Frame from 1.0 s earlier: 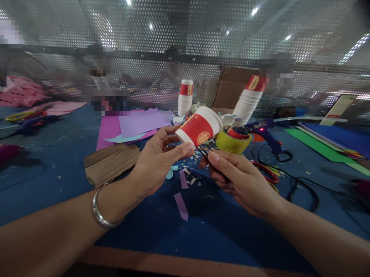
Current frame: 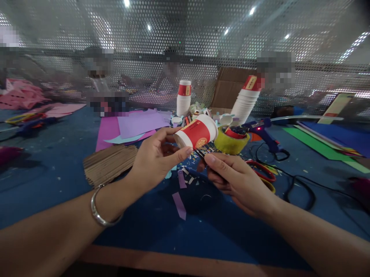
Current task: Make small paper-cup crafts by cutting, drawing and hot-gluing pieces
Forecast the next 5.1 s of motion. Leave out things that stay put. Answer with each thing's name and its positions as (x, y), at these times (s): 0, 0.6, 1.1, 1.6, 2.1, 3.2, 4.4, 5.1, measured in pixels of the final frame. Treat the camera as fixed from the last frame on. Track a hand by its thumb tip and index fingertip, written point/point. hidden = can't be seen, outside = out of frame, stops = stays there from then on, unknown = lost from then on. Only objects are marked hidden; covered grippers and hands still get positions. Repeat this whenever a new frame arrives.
red and white paper cup: (197, 133) (196, 135) (203, 137) (202, 138) (202, 139) (203, 138) (205, 135) (203, 138)
slim craft knife: (202, 156) (201, 158) (209, 160) (208, 164) (206, 162) (206, 164) (206, 161) (205, 164)
left hand: (194, 150)/(185, 132) (194, 152)/(186, 135) (199, 152)/(192, 138) (198, 157)/(190, 140) (201, 155)/(191, 147) (203, 161)/(193, 138) (200, 152)/(187, 142) (199, 156)/(188, 147)
right hand: (203, 154)/(203, 173) (203, 154)/(202, 174) (205, 146)/(202, 168) (201, 150)/(201, 171) (202, 149)/(206, 170) (204, 151)/(203, 174) (206, 152)/(205, 177) (204, 156)/(204, 179)

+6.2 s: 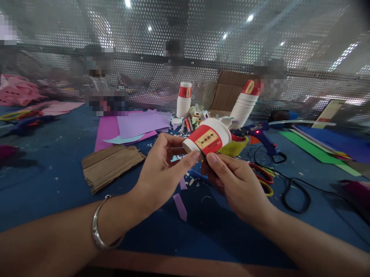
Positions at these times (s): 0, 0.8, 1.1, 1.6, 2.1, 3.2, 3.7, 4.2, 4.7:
left hand: (200, 151)/(185, 145) (202, 163)/(189, 149) (204, 158)/(187, 144) (200, 146)/(191, 140) (200, 149)/(187, 139) (204, 153)/(192, 143) (200, 152)/(190, 142) (203, 154)/(193, 138) (204, 154)/(193, 140)

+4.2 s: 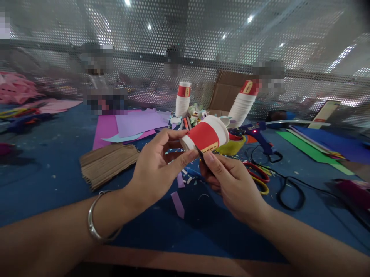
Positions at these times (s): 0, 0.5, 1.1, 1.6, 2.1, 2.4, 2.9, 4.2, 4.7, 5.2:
left hand: (200, 152)/(190, 137) (200, 152)/(190, 138) (199, 151)/(186, 137) (190, 140)/(188, 140) (195, 147)/(187, 138) (197, 147)/(187, 138) (199, 155)/(189, 139) (196, 153)/(186, 142) stops

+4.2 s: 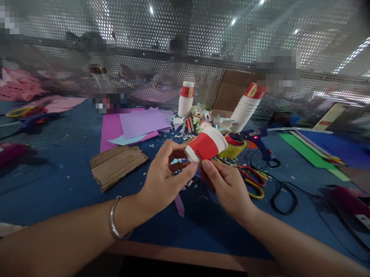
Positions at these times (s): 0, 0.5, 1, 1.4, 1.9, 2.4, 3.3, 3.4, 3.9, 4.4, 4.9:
red and white paper cup: (206, 145) (207, 143) (206, 144) (206, 144) (205, 145) (204, 146) (204, 142) (203, 142) (201, 139) (201, 141) (206, 147)
left hand: (199, 165)/(190, 155) (199, 161)/(189, 151) (199, 163)/(189, 150) (196, 155)/(191, 150) (200, 161)/(191, 154) (200, 161)/(191, 155) (199, 158)/(190, 149) (198, 159)/(190, 147) (197, 157)/(184, 141) (198, 158)/(185, 141) (200, 170)/(187, 155)

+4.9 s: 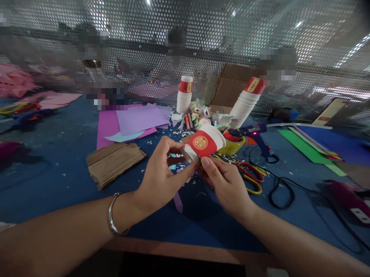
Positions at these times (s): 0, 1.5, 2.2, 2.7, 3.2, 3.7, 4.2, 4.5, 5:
red and white paper cup: (204, 143) (204, 141) (211, 156) stops
round white paper cup base: hidden hidden (187, 150) (189, 154) (189, 154) (188, 154) (188, 155) stops
left hand: (197, 167)/(184, 152) (199, 163)/(186, 150) (197, 158)/(184, 145) (200, 163)/(184, 149) (196, 159)/(186, 149) (196, 159)/(183, 150) (197, 162)/(183, 150) (199, 165)/(183, 151) (199, 169)/(183, 149)
right hand: (202, 158)/(205, 178) (200, 157)/(204, 176) (200, 161)/(205, 178) (200, 162)/(207, 180) (202, 162)/(205, 179) (202, 164)/(205, 179) stops

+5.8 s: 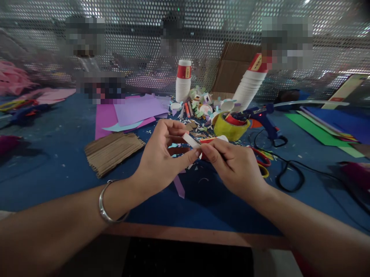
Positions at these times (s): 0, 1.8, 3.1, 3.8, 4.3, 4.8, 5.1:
red and white paper cup: (213, 142) (210, 104) stops
slim craft knife: (199, 145) hidden (201, 137) (200, 134) stops
round white paper cup base: (191, 142) (172, 134) (176, 133) (180, 139) stops
left hand: (203, 151)/(184, 130) (169, 127)/(174, 122) (188, 146)/(181, 124) (193, 154)/(180, 128) (195, 157)/(182, 130) stops

